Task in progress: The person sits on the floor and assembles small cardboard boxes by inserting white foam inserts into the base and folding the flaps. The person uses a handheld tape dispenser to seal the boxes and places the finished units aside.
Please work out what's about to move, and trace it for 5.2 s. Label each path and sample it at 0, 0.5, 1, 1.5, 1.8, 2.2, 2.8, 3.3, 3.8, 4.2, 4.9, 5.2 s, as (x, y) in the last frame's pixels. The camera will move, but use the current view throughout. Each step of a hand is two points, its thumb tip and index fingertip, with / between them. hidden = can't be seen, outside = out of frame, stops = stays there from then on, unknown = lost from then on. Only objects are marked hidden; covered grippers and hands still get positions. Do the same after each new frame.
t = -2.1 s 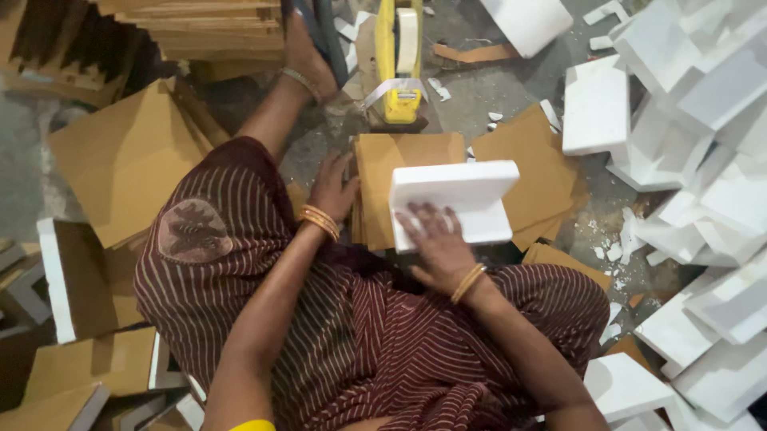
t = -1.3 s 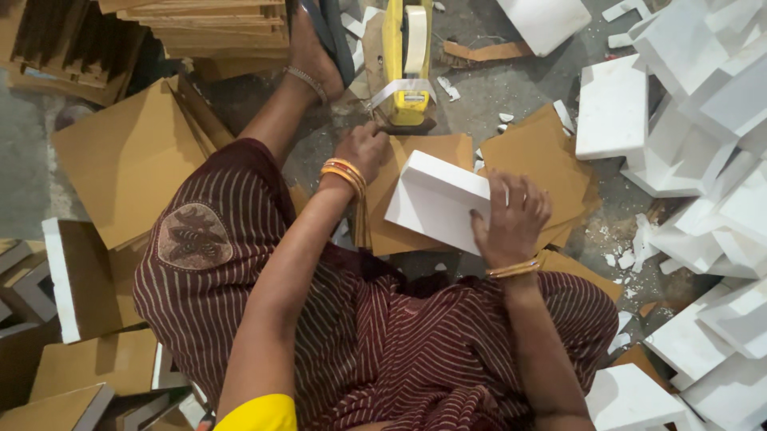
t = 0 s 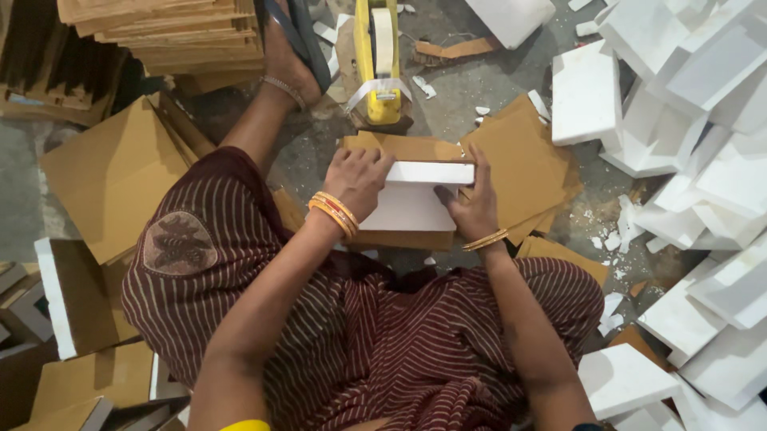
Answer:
white L-shaped foam piece: (410, 192) (397, 188) (398, 184) (397, 183) (398, 183) (397, 183) (400, 166) (400, 171) (400, 166) (399, 165) stops
small brown cardboard sheet: (519, 164) (519, 164) (520, 163) (563, 123) (510, 152) (497, 182) (385, 211) (384, 205) (399, 202) stops
left hand: (376, 181)/(385, 163) (387, 178)/(385, 152) (396, 181)/(386, 158) (396, 178)/(386, 154) (393, 180)/(386, 156) (386, 179)/(381, 158) (388, 183)/(388, 156) (395, 199)/(387, 158) (379, 183)/(387, 155) (379, 181)/(386, 156) (374, 176)/(378, 153) (381, 175)/(381, 151)
right hand: (434, 189)/(471, 146) (442, 174)/(444, 159) (513, 185)/(558, 156) (569, 165)/(582, 168) (513, 187)/(518, 170) (530, 207)/(541, 191) (414, 195)/(425, 187) (406, 192)/(400, 178) (418, 186)/(464, 138) (422, 185)/(453, 138) (465, 186)/(469, 176) (449, 189)/(451, 183)

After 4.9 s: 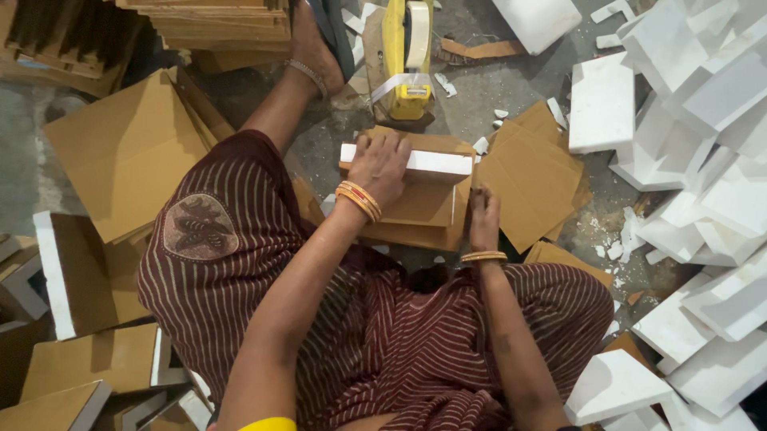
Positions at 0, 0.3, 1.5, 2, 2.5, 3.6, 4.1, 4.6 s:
white L-shaped foam piece: (410, 159) (411, 159) (404, 155) (391, 155) (386, 137) (390, 143) (391, 141) (402, 156)
small brown cardboard sheet: (413, 198) (415, 198) (408, 192) (398, 192) (394, 181) (393, 186) (397, 183) (407, 191)
left hand: (394, 173)/(401, 149) (401, 172)/(404, 147) (394, 169)/(398, 142) (384, 176)/(384, 146) (386, 161)/(380, 128) (384, 162)/(385, 131) (388, 164)/(384, 128) (395, 175)/(393, 145)
right hand: (477, 189)/(479, 180) (457, 191)/(458, 185) (470, 115)/(462, 113) (423, 77)/(422, 85) (436, 156)/(435, 154) (444, 168)/(450, 168) (427, 109)/(422, 117) (435, 133)/(427, 134)

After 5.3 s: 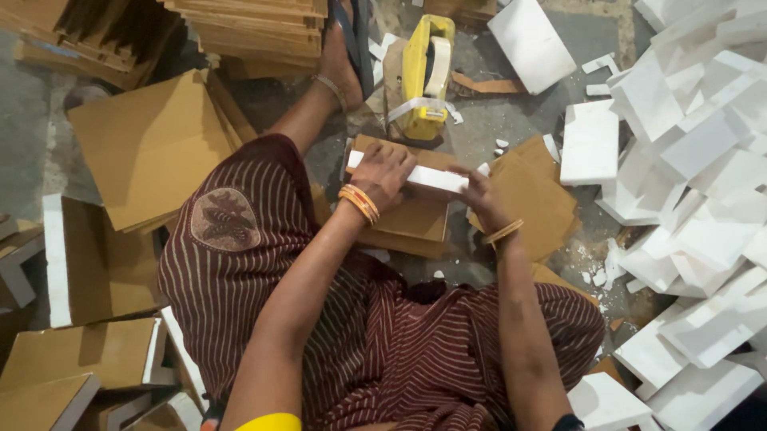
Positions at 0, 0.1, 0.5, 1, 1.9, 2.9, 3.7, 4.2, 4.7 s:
white L-shaped foam piece: (413, 174) (414, 174) (433, 182) (433, 176) (464, 161) (460, 163) (459, 193) (458, 151) (409, 157)
small brown cardboard sheet: (410, 211) (410, 211) (421, 212) (431, 211) (466, 195) (449, 200) (450, 225) (452, 193) (422, 186)
left hand: (398, 194)/(410, 163) (400, 186)/(411, 162) (379, 186)/(394, 164) (399, 185)/(410, 160) (436, 172)/(418, 162) (412, 186)/(407, 157) (403, 195)/(414, 172) (430, 186)/(397, 144) (403, 168)/(405, 139)
right hand: (457, 186)/(454, 168) (450, 204)/(453, 178) (501, 187)/(490, 170) (448, 119)/(443, 118) (431, 188)/(427, 183) (434, 142)/(440, 146) (459, 178)/(467, 172) (474, 193)/(492, 173) (460, 210)/(464, 198)

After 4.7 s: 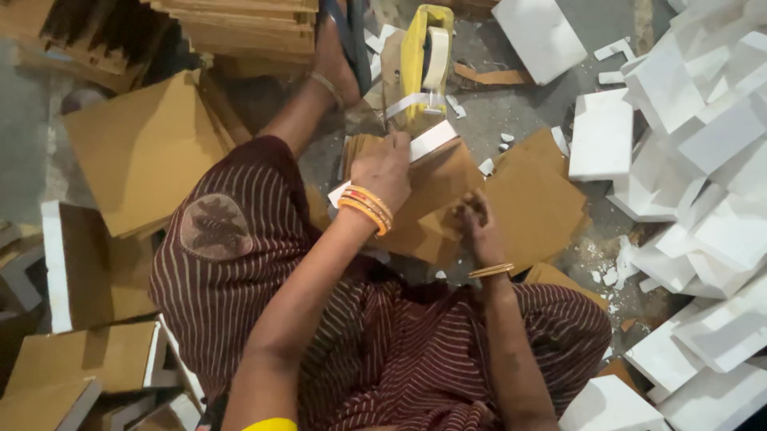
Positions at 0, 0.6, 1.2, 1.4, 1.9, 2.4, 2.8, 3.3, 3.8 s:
white L-shaped foam piece: (405, 156) (392, 152) (389, 153) (390, 151) (391, 152) (392, 151) (404, 167) (411, 166) (445, 177)
small brown cardboard sheet: (419, 186) (393, 187) (392, 187) (394, 187) (395, 188) (396, 189) (401, 202) (405, 200) (434, 211)
left hand: (399, 167)/(399, 137) (410, 162)/(414, 143) (410, 158)/(410, 142) (408, 160)/(411, 140) (409, 166)/(415, 147) (412, 162)/(416, 145) (423, 174)/(433, 156) (425, 184)/(434, 168) (393, 187)/(397, 165)
right hand: (462, 206)/(466, 193) (474, 154)/(469, 150) (448, 164)/(445, 163) (438, 184)/(433, 183) (451, 180)/(449, 169) (436, 130)/(433, 138) (445, 162)/(436, 156) (451, 195)/(454, 177) (511, 162)/(495, 144)

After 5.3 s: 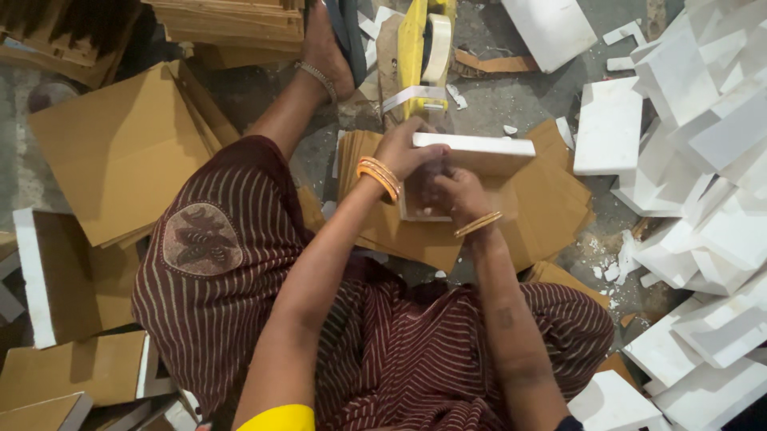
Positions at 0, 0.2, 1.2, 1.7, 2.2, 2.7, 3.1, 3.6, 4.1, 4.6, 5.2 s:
white L-shaped foam piece: (472, 146) (474, 152) (470, 152) (467, 187) (469, 182) (472, 188) (475, 183) (476, 183) (473, 230) (470, 238) (472, 238)
small brown cardboard sheet: (470, 182) (467, 186) (457, 192) (459, 221) (462, 219) (454, 221) (456, 218) (457, 217) hidden hidden hidden
left hand: (445, 151)/(430, 136) (442, 162)/(432, 140) (425, 179)/(422, 146) (427, 196)/(418, 177) (423, 193)/(420, 167) (448, 193)/(440, 143) (445, 189)/(440, 141) (444, 186)/(440, 157) (411, 211)/(415, 166) (438, 245)/(407, 160) (417, 200)/(403, 156)
right hand: (433, 178)/(429, 174) (428, 189)/(421, 187) (438, 129)/(443, 130) (440, 167)/(450, 163) (463, 193)/(473, 165) (470, 205)/(473, 179) (473, 201)/(474, 174) (470, 199)/(474, 176) (478, 246)/(473, 229) (466, 243)/(458, 228) (466, 241)/(457, 229)

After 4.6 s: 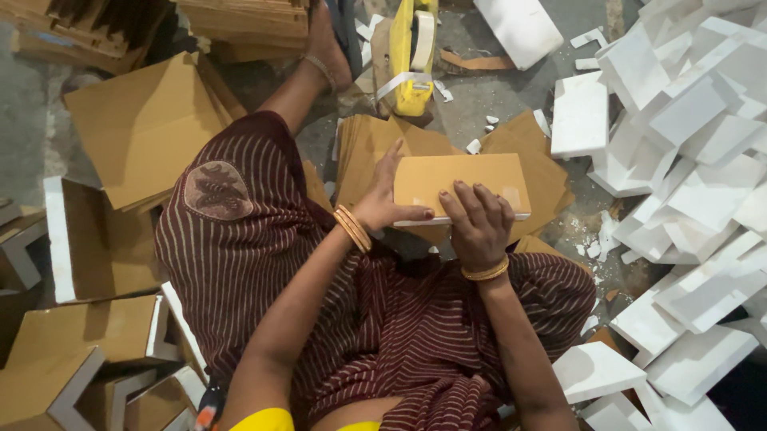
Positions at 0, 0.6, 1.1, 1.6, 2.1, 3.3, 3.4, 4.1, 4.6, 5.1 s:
white L-shaped foam piece: (458, 204) (459, 204) (462, 205) (548, 142) hidden hidden hidden hidden hidden hidden
white L-shaped foam piece: (579, 115) (579, 115) (579, 115) (579, 115) (579, 115) (582, 130) (566, 114) (443, 164) (421, 197) (422, 201)
large brown cardboard sheet: (395, 180) (395, 180) (395, 180) (395, 180) (395, 180) (395, 180) (395, 180) (395, 180) (410, 183) (425, 171)
left hand: (429, 215)/(399, 138) (409, 175)/(395, 139) (404, 194)/(396, 141) (381, 183)/(378, 163) (388, 194)/(388, 181) (382, 201)/(373, 173) (374, 197)/(371, 172) (428, 124)/(435, 104) (419, 147)/(417, 146) (428, 152)/(419, 147)
right hand: (454, 207)/(446, 191) (454, 206)/(446, 192) (452, 209)/(448, 194) (563, 183)/(575, 181) (365, 196)/(367, 189) (580, 170)/(580, 175) (544, 182)/(552, 178) (431, 224)/(438, 190) (414, 248)/(424, 211) (415, 241)/(428, 205)

